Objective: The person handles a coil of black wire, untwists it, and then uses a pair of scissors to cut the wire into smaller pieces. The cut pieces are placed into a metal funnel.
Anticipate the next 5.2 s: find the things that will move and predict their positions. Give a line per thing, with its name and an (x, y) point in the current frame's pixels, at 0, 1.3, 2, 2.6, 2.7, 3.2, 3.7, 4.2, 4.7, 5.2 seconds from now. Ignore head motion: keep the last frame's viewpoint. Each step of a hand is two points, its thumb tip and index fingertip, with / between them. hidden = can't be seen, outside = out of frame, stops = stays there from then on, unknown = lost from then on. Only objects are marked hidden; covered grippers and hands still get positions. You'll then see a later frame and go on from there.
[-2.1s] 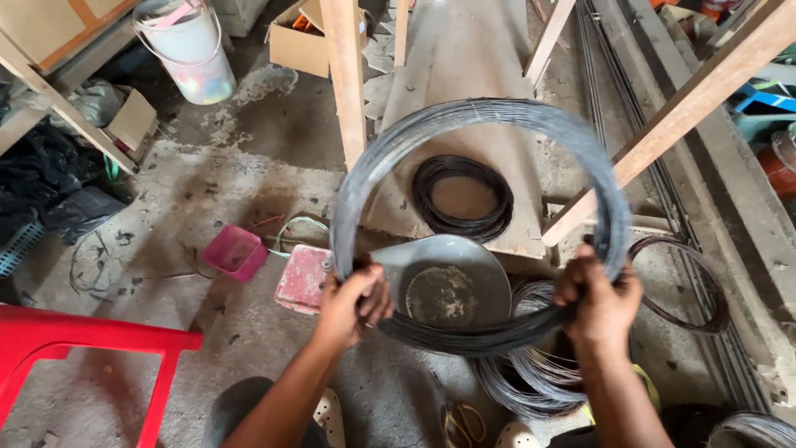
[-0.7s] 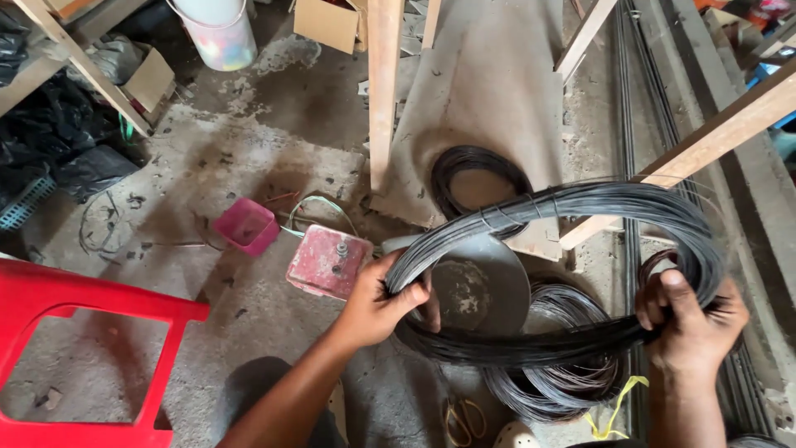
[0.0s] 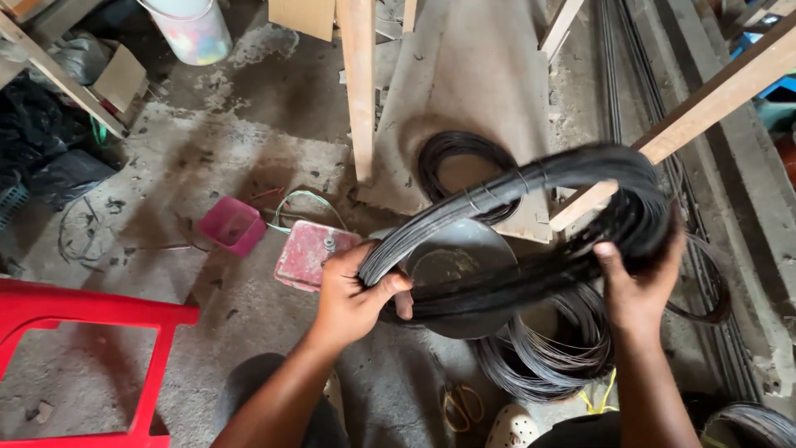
large coil of black wire: (516, 236) (482, 218) (479, 220) (481, 224) (481, 224) (463, 218) (483, 226) (505, 243) (508, 249) (538, 267)
left hand: (407, 276)/(404, 281) (449, 265)/(447, 259) (447, 269)/(441, 267) (448, 268)/(444, 262) (447, 267)/(439, 261) (434, 260)/(429, 253) (446, 274)/(449, 258) (460, 289)/(463, 282) (463, 295)/(462, 289) (482, 310)/(471, 298)
right hand: (606, 245)/(664, 209) (438, 302)/(440, 293) (491, 306)/(497, 306) (470, 326)/(478, 327) (469, 335)/(476, 335) (481, 336)/(485, 336) (461, 317)/(462, 308) (449, 315)/(452, 309) (444, 319)/(452, 302) (557, 279)/(530, 241)

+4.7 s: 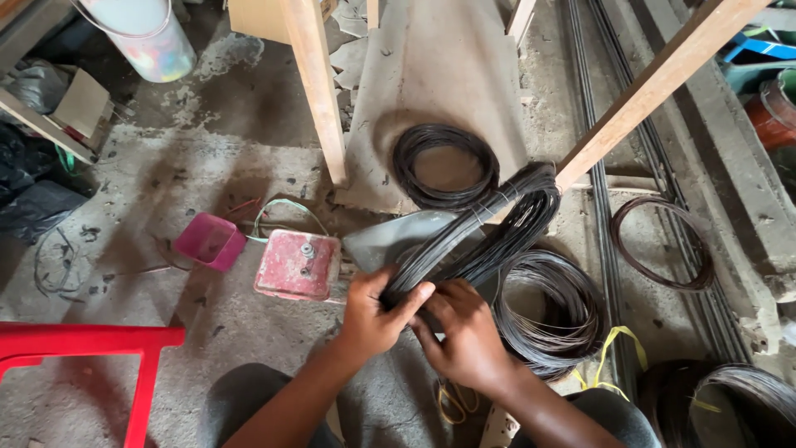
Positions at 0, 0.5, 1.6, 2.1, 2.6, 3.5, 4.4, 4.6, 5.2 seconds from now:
large coil of black wire: (470, 239) (496, 255) (488, 252) (486, 250) (489, 238) (452, 234) stops
left hand: (427, 291)/(426, 284) (448, 304)/(438, 293) (462, 299)/(445, 276) (461, 305)/(446, 278) (461, 274)/(446, 257) (425, 255)/(410, 263) (392, 256)/(417, 240) (412, 269)/(420, 228) (413, 261)/(421, 248)
right hand: (413, 316)/(421, 298) (510, 266)/(484, 230) (505, 240)/(480, 223) (502, 236)/(478, 220) (483, 230)/(474, 217) (415, 323)/(416, 317) (435, 329)/(426, 304) (425, 320)/(413, 297) (367, 294)/(376, 245)

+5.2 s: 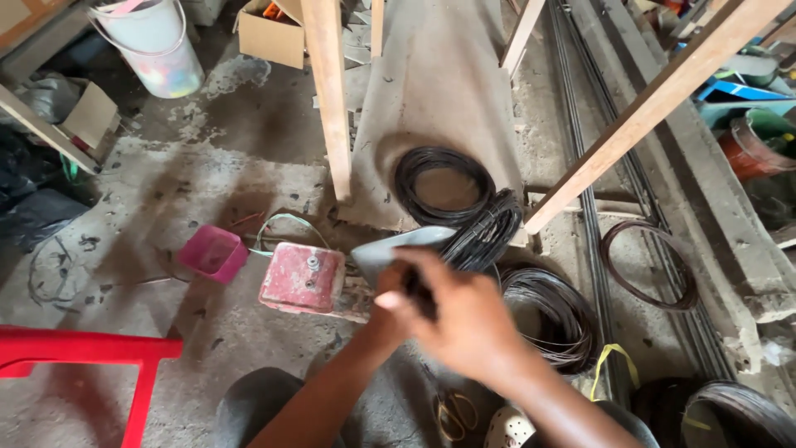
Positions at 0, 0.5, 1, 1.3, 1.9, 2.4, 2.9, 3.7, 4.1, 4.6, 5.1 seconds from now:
left hand: (433, 267)/(439, 255) (416, 249)/(428, 222) (435, 251)/(421, 219) (429, 259)/(368, 216) (419, 254)/(440, 234) (449, 289)/(423, 221) (437, 291)/(438, 229) (435, 291)/(443, 254) (438, 286)/(447, 241) (446, 289)/(444, 246) (443, 285)/(439, 255)
right hand: (395, 294)/(401, 250) (460, 253)/(455, 248) (449, 239)/(455, 240) (448, 233)/(455, 236) (454, 244)/(458, 246) (449, 231)/(454, 234) (443, 233)/(451, 237) (462, 239)/(466, 236) (424, 302)/(420, 286) (421, 294)/(417, 282) (431, 300)/(432, 287)

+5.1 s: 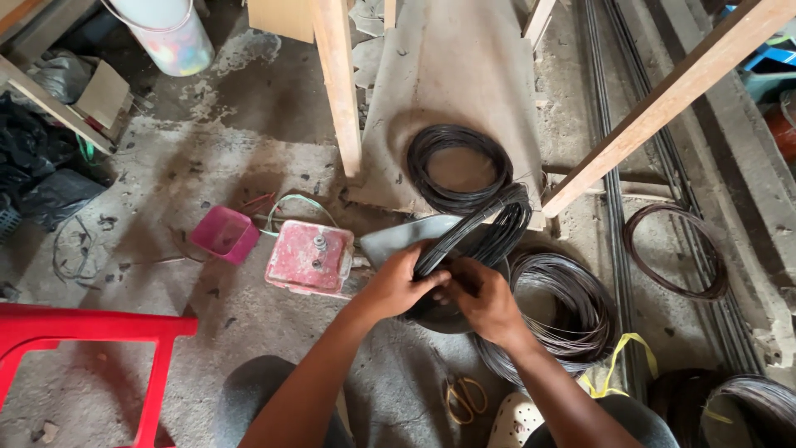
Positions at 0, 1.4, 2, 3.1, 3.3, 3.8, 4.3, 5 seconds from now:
left hand: (448, 273)/(445, 242) (448, 275)/(436, 246) (436, 274)/(439, 244) (442, 263)/(435, 255) (439, 261)/(440, 268) (432, 258)/(441, 264) stops
right hand: (434, 289)/(436, 275) (448, 277)/(454, 269) (437, 282)/(447, 269) (473, 255)/(464, 217) (471, 256)/(463, 219) stops

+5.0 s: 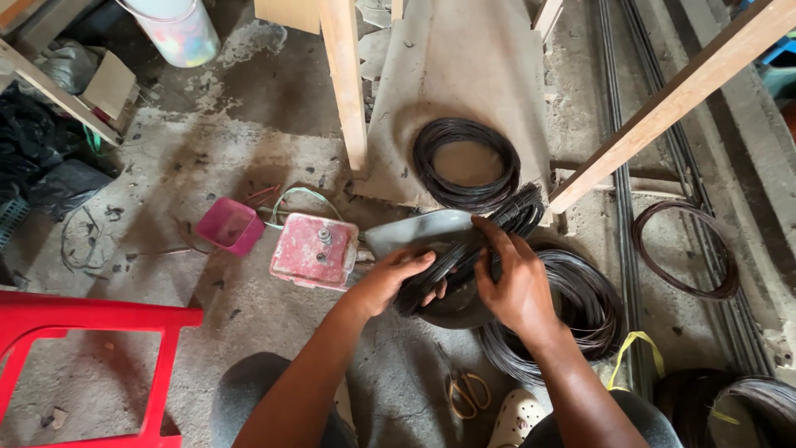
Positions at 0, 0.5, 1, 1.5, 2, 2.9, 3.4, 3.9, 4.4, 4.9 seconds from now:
large coil of black wire: (470, 249) (470, 250) (470, 249) (487, 243) (484, 251) (485, 233) (509, 221) (527, 219) (471, 225) (491, 227)
left hand: (434, 257)/(447, 265) (436, 254)/(447, 275) (440, 253)/(445, 279) (476, 255)/(454, 193) (511, 223)/(489, 220) (486, 215)/(460, 214) (473, 230)/(447, 230) (403, 227)/(392, 238) (339, 208)/(349, 216) (362, 220)/(373, 219)
right hand: (481, 258)/(473, 222) (481, 259)/(473, 221) (481, 259)/(473, 219) (486, 260)/(488, 201) (606, 233)/(645, 180) (602, 238)/(637, 191) (586, 239)/(679, 177) (626, 252)/(612, 218) (589, 247)/(585, 245) (611, 238)/(608, 238)

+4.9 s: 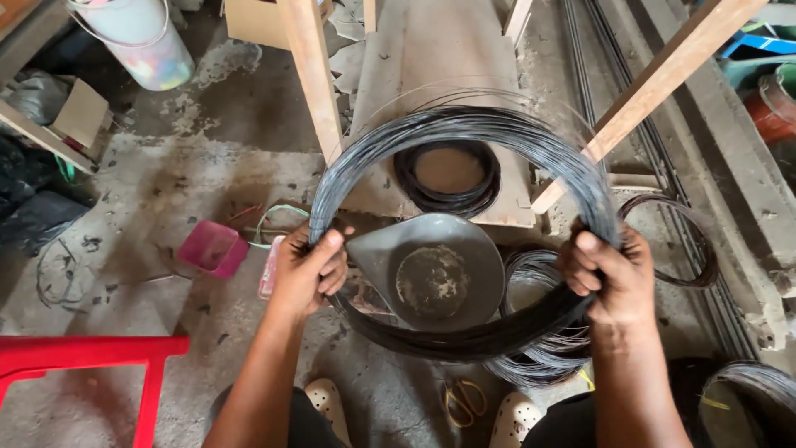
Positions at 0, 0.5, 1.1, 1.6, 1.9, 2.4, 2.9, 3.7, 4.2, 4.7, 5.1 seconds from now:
large coil of black wire: (465, 234) (484, 239) (518, 264) (542, 275) (572, 314) (511, 322) (461, 250) (465, 222) (454, 224) (458, 224) (462, 225)
left hand: (339, 236)/(350, 233) (275, 238)/(365, 220) (388, 261)/(371, 275) (392, 271)/(361, 238) (489, 440)/(479, 347) (557, 384)/(528, 339) (471, 253)/(441, 243) (434, 254)/(417, 250) (423, 251)/(416, 251) (427, 255)/(424, 250) (432, 246)/(423, 237)
right hand: (581, 238)/(579, 238) (613, 261)/(602, 246) (638, 287)/(645, 293) (687, 349)/(707, 381) (673, 349)/(698, 358) (517, 280)/(517, 260) (527, 223)/(514, 228) (451, 365)/(448, 371) (436, 387)/(429, 384) (422, 380)/(419, 375) (459, 390)/(446, 379)

